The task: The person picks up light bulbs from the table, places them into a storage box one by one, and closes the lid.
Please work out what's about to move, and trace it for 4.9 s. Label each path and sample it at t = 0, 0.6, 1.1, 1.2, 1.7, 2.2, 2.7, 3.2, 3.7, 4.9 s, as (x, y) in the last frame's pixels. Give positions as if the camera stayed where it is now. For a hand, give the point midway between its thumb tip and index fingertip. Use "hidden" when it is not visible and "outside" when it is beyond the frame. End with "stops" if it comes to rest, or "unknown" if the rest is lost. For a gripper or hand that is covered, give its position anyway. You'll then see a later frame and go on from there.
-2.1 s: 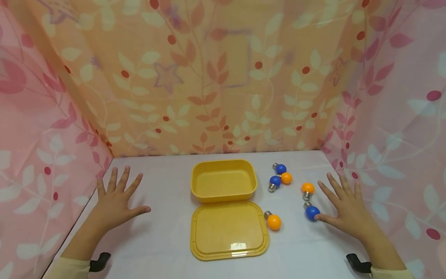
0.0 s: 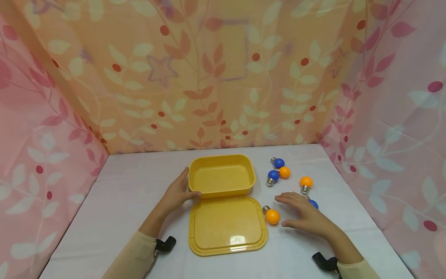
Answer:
orange light bulb: (271, 215) (271, 215) (271, 216) (270, 215) (271, 207) (263, 185) (244, 168) (230, 160) (220, 161) (206, 171)
right hand: (278, 214) (275, 220) (271, 218) (271, 218) (271, 210) (265, 188) (246, 171) (230, 161) (220, 161) (203, 169)

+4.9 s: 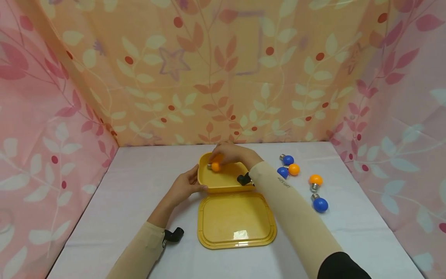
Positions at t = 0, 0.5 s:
right hand: (212, 164) (223, 158)

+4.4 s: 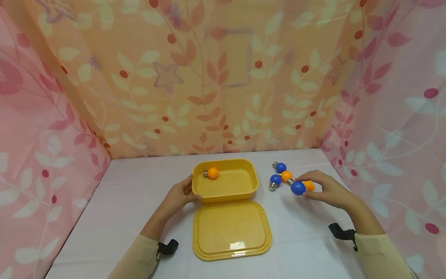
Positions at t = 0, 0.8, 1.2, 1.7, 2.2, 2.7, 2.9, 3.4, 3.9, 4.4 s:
blue light bulb: (297, 187) (268, 168) (258, 164) (247, 162) (237, 164) (230, 169) (228, 170) (223, 173) stops
right hand: (299, 190) (271, 169) (259, 164) (248, 163) (238, 165) (231, 169) (228, 170) (223, 173) (226, 168) (238, 164)

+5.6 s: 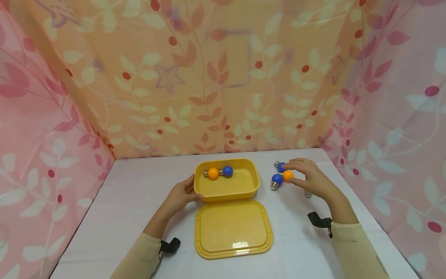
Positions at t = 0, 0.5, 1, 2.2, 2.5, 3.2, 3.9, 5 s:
orange light bulb: (308, 193) (308, 193) (308, 193) (308, 188) (306, 182) (289, 171) (267, 161) (245, 167)
right hand: (285, 176) (301, 176) (313, 179) (309, 187) (309, 182) (292, 171) (268, 160) (244, 166)

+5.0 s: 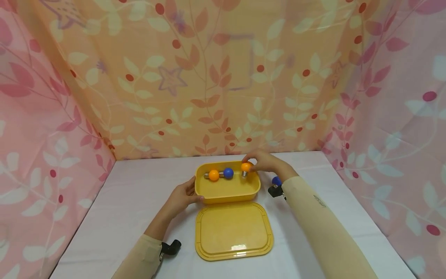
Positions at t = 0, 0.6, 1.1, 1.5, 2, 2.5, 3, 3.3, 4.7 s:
right hand: (245, 168) (244, 171) (249, 168) (256, 170) (266, 174) (272, 177) (279, 177) (279, 180) (276, 182)

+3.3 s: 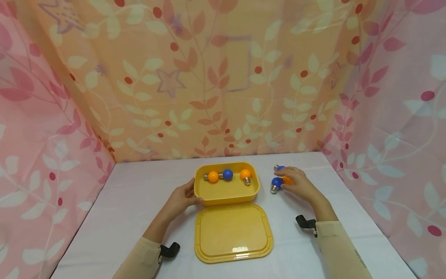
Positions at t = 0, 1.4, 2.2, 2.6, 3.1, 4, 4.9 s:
blue light bulb: (276, 184) (274, 182) (272, 171) (268, 165) (255, 158) (230, 162) (212, 172)
right hand: (278, 181) (276, 183) (275, 172) (269, 166) (255, 158) (229, 161) (210, 171)

